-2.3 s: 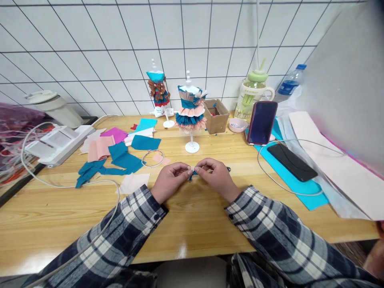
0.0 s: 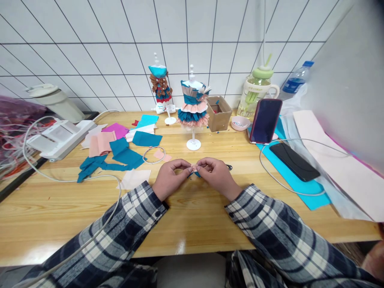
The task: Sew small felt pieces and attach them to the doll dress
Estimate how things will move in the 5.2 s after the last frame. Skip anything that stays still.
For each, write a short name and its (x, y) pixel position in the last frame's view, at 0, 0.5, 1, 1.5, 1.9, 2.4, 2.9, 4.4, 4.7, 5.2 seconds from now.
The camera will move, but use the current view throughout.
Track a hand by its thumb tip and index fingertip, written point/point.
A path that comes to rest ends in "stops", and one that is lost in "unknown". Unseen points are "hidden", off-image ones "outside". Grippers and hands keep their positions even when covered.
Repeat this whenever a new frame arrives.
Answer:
right hand: (196, 169)/(196, 169) (196, 167)/(195, 162) (199, 165)/(199, 163) (199, 162)/(202, 158) (196, 168)/(196, 167) (195, 168)/(196, 170) (194, 167)/(194, 163) (194, 169)/(194, 169) (195, 170)/(195, 169) (194, 170)/(193, 164)

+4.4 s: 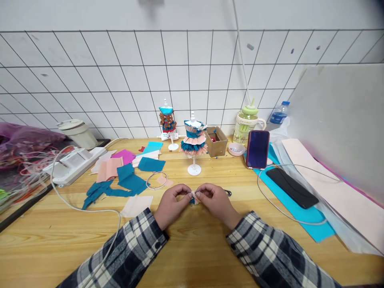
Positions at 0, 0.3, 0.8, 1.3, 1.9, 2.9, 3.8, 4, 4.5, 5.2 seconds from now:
small teal and pink bow: (194, 198) (194, 200) (194, 198) (193, 197) (194, 195) (196, 191) stops
left hand: (193, 194)/(192, 197) (194, 195)/(193, 197) (193, 193)/(191, 195) (191, 191)/(191, 191) (199, 200)/(195, 199) (196, 193)/(198, 195) (196, 195)/(195, 196) (194, 192)/(193, 195) (192, 189)/(191, 194) (193, 192)/(192, 195)
right hand: (197, 195)/(196, 195) (197, 196)/(197, 195) (196, 197)/(195, 190) (196, 195)/(199, 196) (198, 194)/(198, 193) (200, 189)/(202, 191) (199, 190)/(201, 182) (198, 191)/(200, 182) (192, 208)/(198, 173) (195, 191)/(198, 190)

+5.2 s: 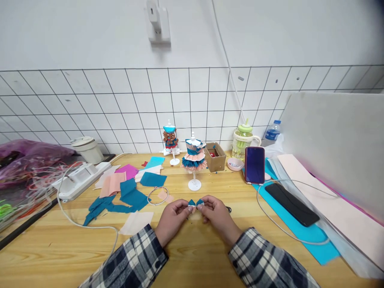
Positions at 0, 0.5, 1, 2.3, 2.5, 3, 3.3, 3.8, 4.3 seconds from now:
small teal and pink bow: (196, 205) (206, 175) (204, 152) (200, 175) (201, 195) (200, 205) (200, 206) (197, 206) (197, 207)
left hand: (194, 208)/(193, 211) (190, 192)/(189, 187) (200, 179)/(202, 181) unknown
right hand: (196, 206)/(199, 205) (207, 179)/(208, 177) (208, 152)/(207, 152) (204, 177)/(203, 175) (203, 195)/(206, 193) (199, 206)/(201, 201) (197, 219)/(194, 195) (202, 207)/(198, 203) (202, 207)/(201, 205)

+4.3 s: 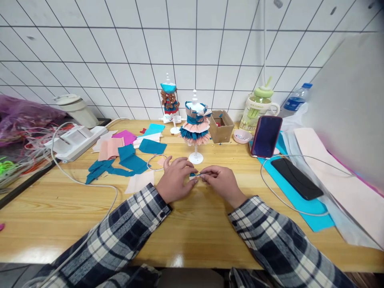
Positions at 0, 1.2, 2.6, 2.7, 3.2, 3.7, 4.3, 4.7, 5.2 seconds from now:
black thread snips: hidden (212, 171) (202, 172) (202, 172) (201, 171) (201, 173) (202, 174) (200, 176) (199, 176)
left hand: (197, 180)/(199, 172) (197, 173)/(198, 173) (198, 174)/(199, 174) (198, 174)/(200, 174) (196, 171)/(198, 174) (198, 173)/(199, 174) (198, 175)/(199, 176) stops
right hand: (201, 176)/(200, 174) (214, 173)/(215, 173) (202, 175)/(202, 177) (202, 175)/(202, 177) (204, 175)/(203, 176) (201, 177)/(201, 177) (201, 177)/(201, 177) (201, 177)/(203, 181) (202, 175)/(205, 181)

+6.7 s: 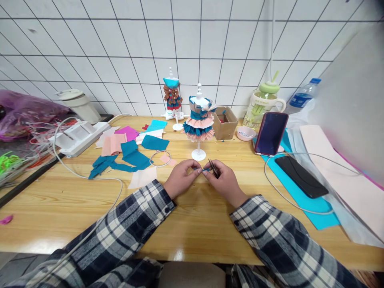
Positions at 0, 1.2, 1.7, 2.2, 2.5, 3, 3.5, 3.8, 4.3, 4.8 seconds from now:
small teal and pink bow: (203, 170) (201, 170) (204, 172) (202, 173) (203, 174) (196, 168) (199, 169) stops
black thread snips: (214, 168) (214, 169) (213, 170) (211, 170) (211, 171) (210, 166) (205, 171) stops
left hand: (202, 170)/(201, 172) (198, 168)/(200, 158) (201, 172)/(205, 172) (199, 173)/(203, 175) (201, 174)/(204, 175) (198, 166)/(198, 168) (199, 168)/(200, 170) (200, 169)/(201, 171) stops
right hand: (203, 173)/(205, 169) (207, 171)/(206, 170) (205, 173)/(204, 172) (203, 175)/(203, 172) (204, 174)/(204, 174) (211, 166)/(208, 175) (206, 169)/(206, 181) (206, 170)/(206, 182) stops

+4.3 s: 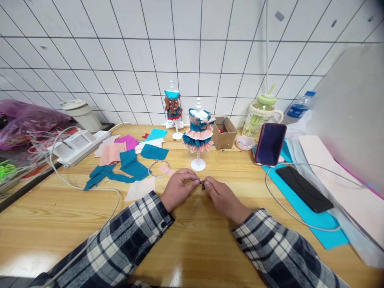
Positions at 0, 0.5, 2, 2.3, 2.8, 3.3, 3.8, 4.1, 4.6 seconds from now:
black thread snips: (204, 185) (203, 186) (220, 175) (230, 184) stops
left hand: (200, 182)/(201, 183) (201, 183)/(201, 184) (198, 176)/(198, 176) (194, 180)/(196, 177) (196, 184)/(197, 189) (194, 183)/(194, 183) (192, 184)/(194, 181) (191, 182)/(191, 182) (193, 184)/(193, 184)
right hand: (205, 183)/(205, 191) (205, 184)/(206, 193) (211, 174)/(209, 172) (195, 178)/(196, 180) (200, 179)/(200, 177) (195, 180)/(195, 181) (197, 182)/(196, 181) (195, 184)/(195, 183) (197, 186)/(196, 185)

